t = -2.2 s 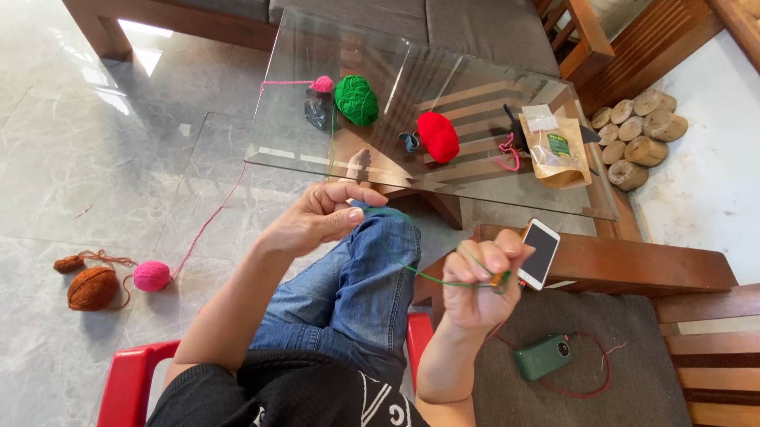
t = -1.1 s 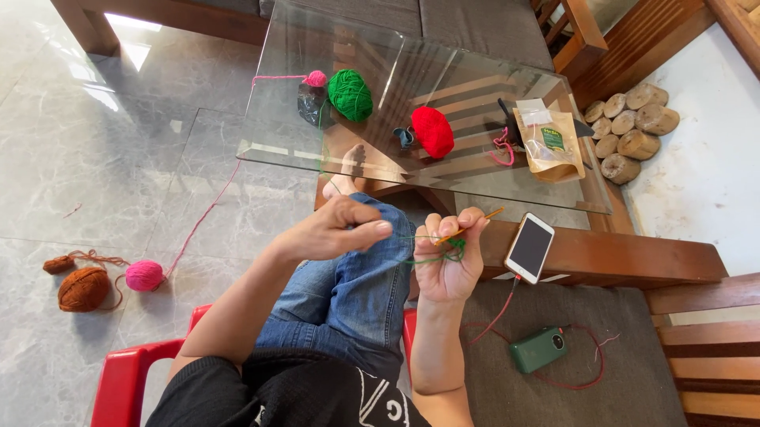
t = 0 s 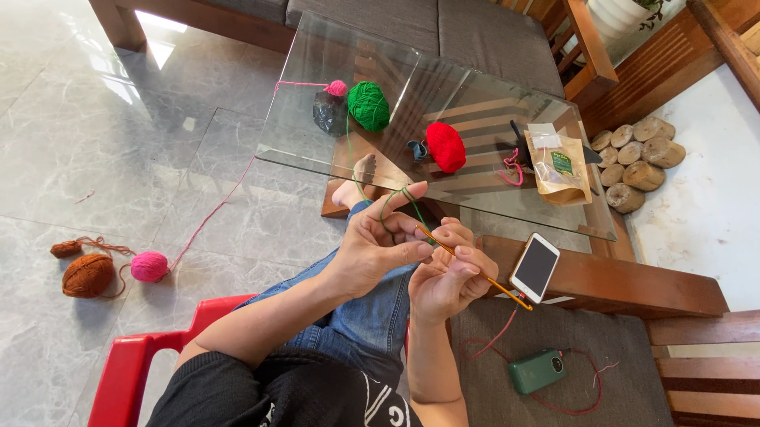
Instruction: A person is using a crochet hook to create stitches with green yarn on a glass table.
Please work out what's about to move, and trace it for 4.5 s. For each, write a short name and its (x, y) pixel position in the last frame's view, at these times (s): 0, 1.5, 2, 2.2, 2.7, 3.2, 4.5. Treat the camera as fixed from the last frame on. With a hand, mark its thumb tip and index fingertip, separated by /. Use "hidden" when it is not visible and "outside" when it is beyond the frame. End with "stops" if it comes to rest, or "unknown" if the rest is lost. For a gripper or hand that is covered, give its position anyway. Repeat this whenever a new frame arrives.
orange crochet hook: (477, 270) (480, 279) (440, 298) (443, 287) (450, 284) (467, 277) (452, 261)
small green crochet piece with working yarn: (430, 243) (411, 247) (422, 236) (429, 242) (430, 252) (436, 254) (423, 247)
left hand: (429, 253)/(419, 186) (403, 246)/(424, 202) (419, 241)/(423, 194) (427, 247)/(423, 182) (435, 263)/(435, 195) (432, 260)/(435, 198) (424, 245)/(421, 196)
right hand: (474, 271)/(458, 258) (468, 280)/(455, 265) (420, 286)/(431, 271) (426, 276)/(434, 260) (433, 281)/(435, 263) (461, 280)/(454, 260) (431, 254)/(435, 248)

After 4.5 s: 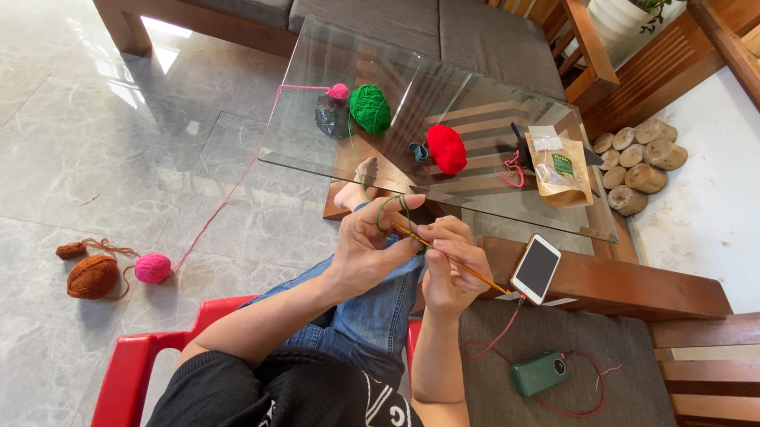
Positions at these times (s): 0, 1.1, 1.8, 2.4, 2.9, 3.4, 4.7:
orange crochet hook: (452, 260) (448, 266) (467, 273) (467, 294) (471, 297) (476, 302) (479, 238)
small green crochet piece with working yarn: (424, 246) (424, 241) (420, 239) (422, 240) (419, 244) (423, 247) (447, 251)
left hand: (425, 244)/(421, 195) (426, 238)/(424, 197) (423, 240)/(419, 201) (428, 243)/(426, 214) (424, 246)/(424, 226) (426, 250)/(426, 233) (404, 219)/(415, 194)
right hand: (431, 253)/(436, 247) (427, 256)/(430, 247) (461, 277)/(456, 259) (461, 295)/(462, 273) (471, 302)/(468, 281) (475, 300)/(470, 287) (489, 238)/(471, 236)

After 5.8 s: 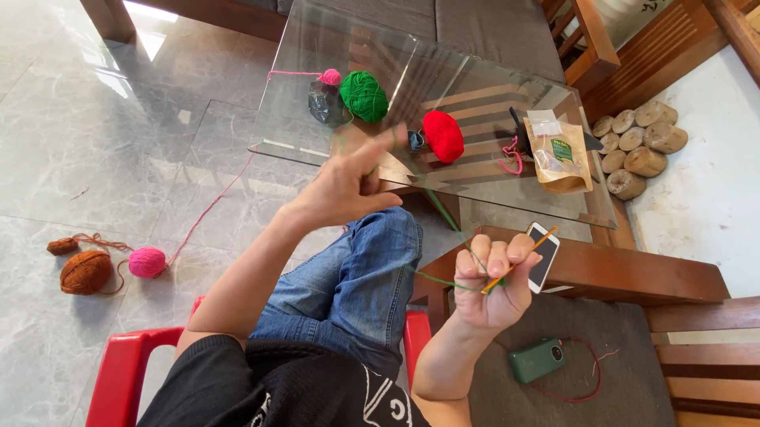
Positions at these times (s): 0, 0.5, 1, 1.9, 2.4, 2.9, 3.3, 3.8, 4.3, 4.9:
orange crochet hook: (519, 261) (507, 250) (482, 229) (465, 242) (467, 245) (462, 252) (438, 272) (461, 230) (445, 276) (451, 265)
small green crochet piece with working yarn: (498, 281) (487, 271) (459, 247) (424, 224) (425, 227) (420, 230) (421, 232) (418, 242) (405, 224) (427, 231)
left hand: (397, 202)/(402, 135) (393, 210)/(355, 197) (400, 222)/(381, 222) (420, 237)/(414, 165) (417, 237)/(419, 179) (417, 241)/(401, 157) (418, 241)/(395, 156) (410, 256)/(415, 180) (408, 231)/(396, 163) (419, 237)/(411, 177)
right hand: (535, 260)/(518, 262) (523, 246)/(508, 248) (494, 226)/(477, 227) (458, 231)/(449, 227) (459, 236)/(450, 230) (446, 243)/(440, 233) (425, 260)/(432, 248) (475, 233)/(457, 229) (422, 263)/(430, 250) (436, 261)/(443, 243)

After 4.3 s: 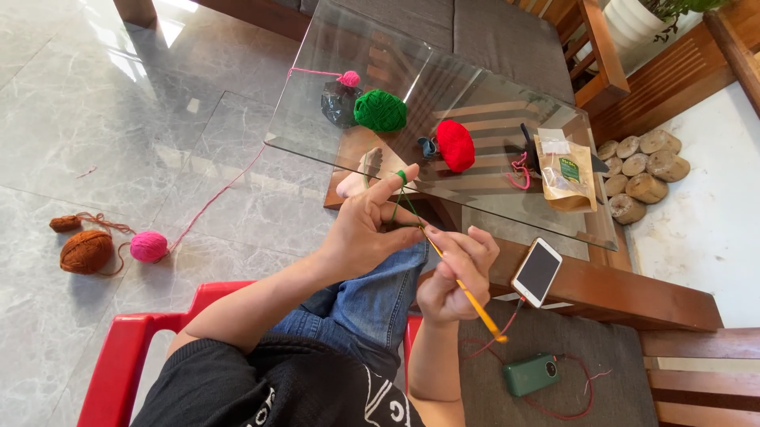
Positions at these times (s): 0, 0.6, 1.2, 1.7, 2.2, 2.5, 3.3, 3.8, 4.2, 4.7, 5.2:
orange crochet hook: (461, 285) (465, 274) (467, 285) (485, 275) (478, 267) (494, 280) (484, 263) (496, 265) (494, 253) (476, 252) (468, 261)
small green crochet piece with working yarn: (423, 230) (443, 240) (441, 240) (437, 244) (441, 247) (438, 245) (440, 244) (440, 243) (440, 250) (449, 243) (444, 242)
left hand: (424, 238)/(417, 171) (436, 244)/(432, 185) (431, 251)/(426, 177) (430, 252)/(426, 172) (430, 253)/(427, 180) (426, 254)/(430, 190) (437, 252)/(439, 192) (431, 245)/(435, 195) (431, 247)/(438, 202) (446, 256)/(440, 186) (439, 247)/(434, 190)
right hand: (439, 269)/(447, 258) (451, 269)/(457, 253) (455, 279)/(461, 265) (481, 278)/(473, 262) (476, 273)/(469, 257) (492, 282)/(481, 267) (471, 257)/(465, 252) (496, 266)/(487, 259) (501, 256)/(488, 253) (474, 250)/(469, 245) (454, 252)/(460, 247)

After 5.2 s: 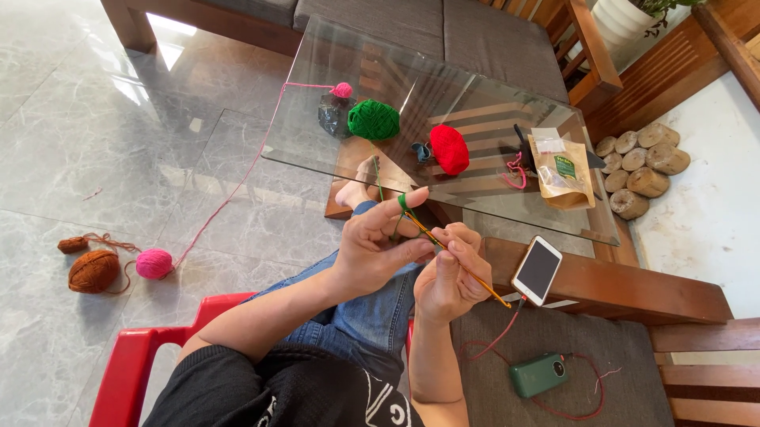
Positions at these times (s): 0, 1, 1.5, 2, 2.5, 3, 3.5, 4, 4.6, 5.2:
orange crochet hook: (458, 260) (477, 273) (493, 289) (487, 302) (487, 302) (474, 285) (457, 291) (461, 278) (461, 275) (455, 268)
small green crochet piece with working yarn: (433, 242) (440, 241) (436, 241) (441, 241) (442, 244) (447, 251) (440, 250) (436, 252) (432, 251) (434, 246)
left hand: (430, 247)/(422, 192) (428, 246)/(426, 196) (424, 245)/(424, 200) (431, 253)/(436, 239) (437, 255)/(435, 218) (439, 262)/(434, 201) (435, 251)/(431, 201) (434, 255)/(421, 196) (432, 255)/(415, 186) (431, 252)/(413, 186)
right hand: (444, 251)/(450, 246) (476, 277)/(476, 265) (496, 293)/(491, 278) (484, 304)/(485, 290) (482, 307)/(483, 289) (468, 289)/(470, 274) (447, 288)/(453, 280) (449, 282)/(448, 266) (455, 280)/(456, 268) (443, 265)/(442, 254)

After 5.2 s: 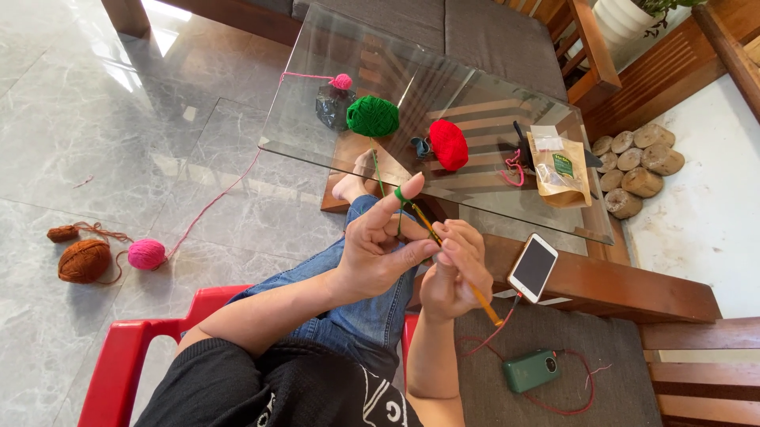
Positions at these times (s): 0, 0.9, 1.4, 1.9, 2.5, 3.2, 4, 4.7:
orange crochet hook: (456, 264) (471, 282) (475, 303) (487, 294) (487, 295) (496, 281) (490, 279) (489, 289)
small green crochet piece with working yarn: (436, 242) (433, 236) (434, 237) (427, 243) (425, 243) (422, 248) (423, 232) (423, 236)
left hand: (433, 248)/(416, 180) (431, 245)/(425, 190) (432, 242)/(430, 205) (422, 244)/(424, 209) (422, 249)/(426, 215) (421, 244)/(424, 216) stops
right hand: (444, 261)/(443, 250) (470, 288)/(470, 270) (474, 308)/(475, 287) (492, 305)/(484, 290) (490, 302)/(476, 285) (504, 288)/(488, 281) (496, 287)/(479, 270) (487, 296)/(476, 274)

